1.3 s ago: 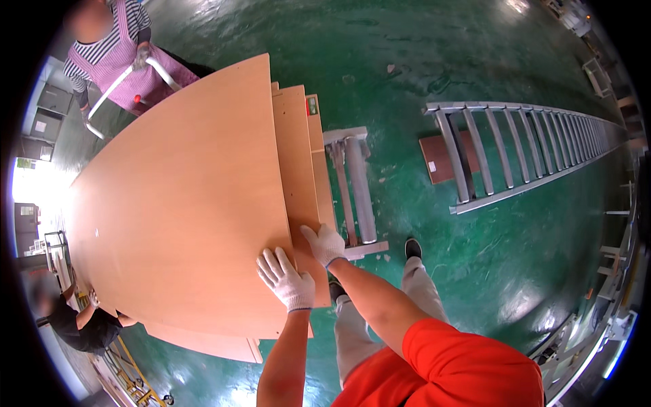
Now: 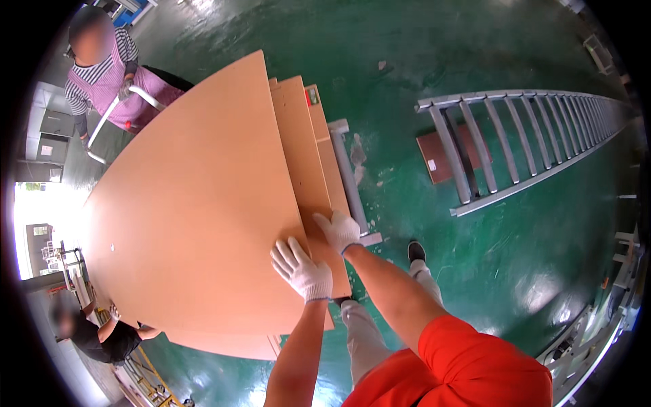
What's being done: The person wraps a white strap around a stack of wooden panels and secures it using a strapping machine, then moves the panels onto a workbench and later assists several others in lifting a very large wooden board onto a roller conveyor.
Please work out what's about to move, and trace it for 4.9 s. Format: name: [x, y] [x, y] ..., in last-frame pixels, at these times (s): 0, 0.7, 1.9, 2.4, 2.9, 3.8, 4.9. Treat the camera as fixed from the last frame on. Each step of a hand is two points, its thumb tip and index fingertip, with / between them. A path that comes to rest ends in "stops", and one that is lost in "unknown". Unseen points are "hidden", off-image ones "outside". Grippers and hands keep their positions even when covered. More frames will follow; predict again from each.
stack of large wooden panels: [209, 209] [231, 202] [288, 173] [321, 161] [363, 154] [448, 150] [487, 164]
left hand: [311, 262]/[289, 240] [325, 258]/[305, 235] [380, 242]/[363, 217] [415, 232]/[400, 207] [452, 217]/[439, 192] [490, 196]/[472, 197] [511, 232]/[509, 260]
right hand: [316, 217]/[333, 222] [331, 211]/[347, 218] [385, 213]/[387, 215] [415, 205]/[414, 206] [447, 192]/[445, 197] [500, 168]/[494, 171] [529, 157]/[519, 156]

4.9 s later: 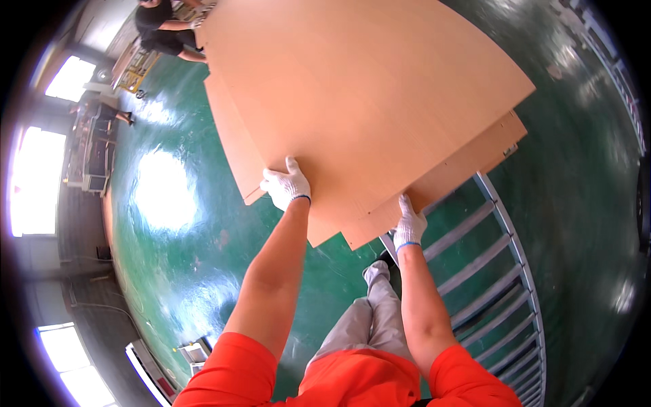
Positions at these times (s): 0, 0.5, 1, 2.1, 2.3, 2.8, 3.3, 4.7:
stack of large wooden panels: [341, 97] [366, 108] [389, 140] [442, 223] [452, 231] [466, 259] [489, 296] [519, 390]
left hand: [291, 158]/[269, 174] [296, 173]/[278, 192] [309, 206]/[294, 221] [361, 275]/[338, 284] [372, 292]/[349, 300] [403, 323]/[381, 328] [424, 357]/[404, 359] outside
right hand: [404, 197]/[408, 198] [419, 207]/[418, 210] [431, 232]/[431, 232] [469, 285]/[464, 281] [471, 295]/[465, 292] [484, 315]/[484, 308] [495, 342]/[492, 336] [513, 399]/[510, 395]

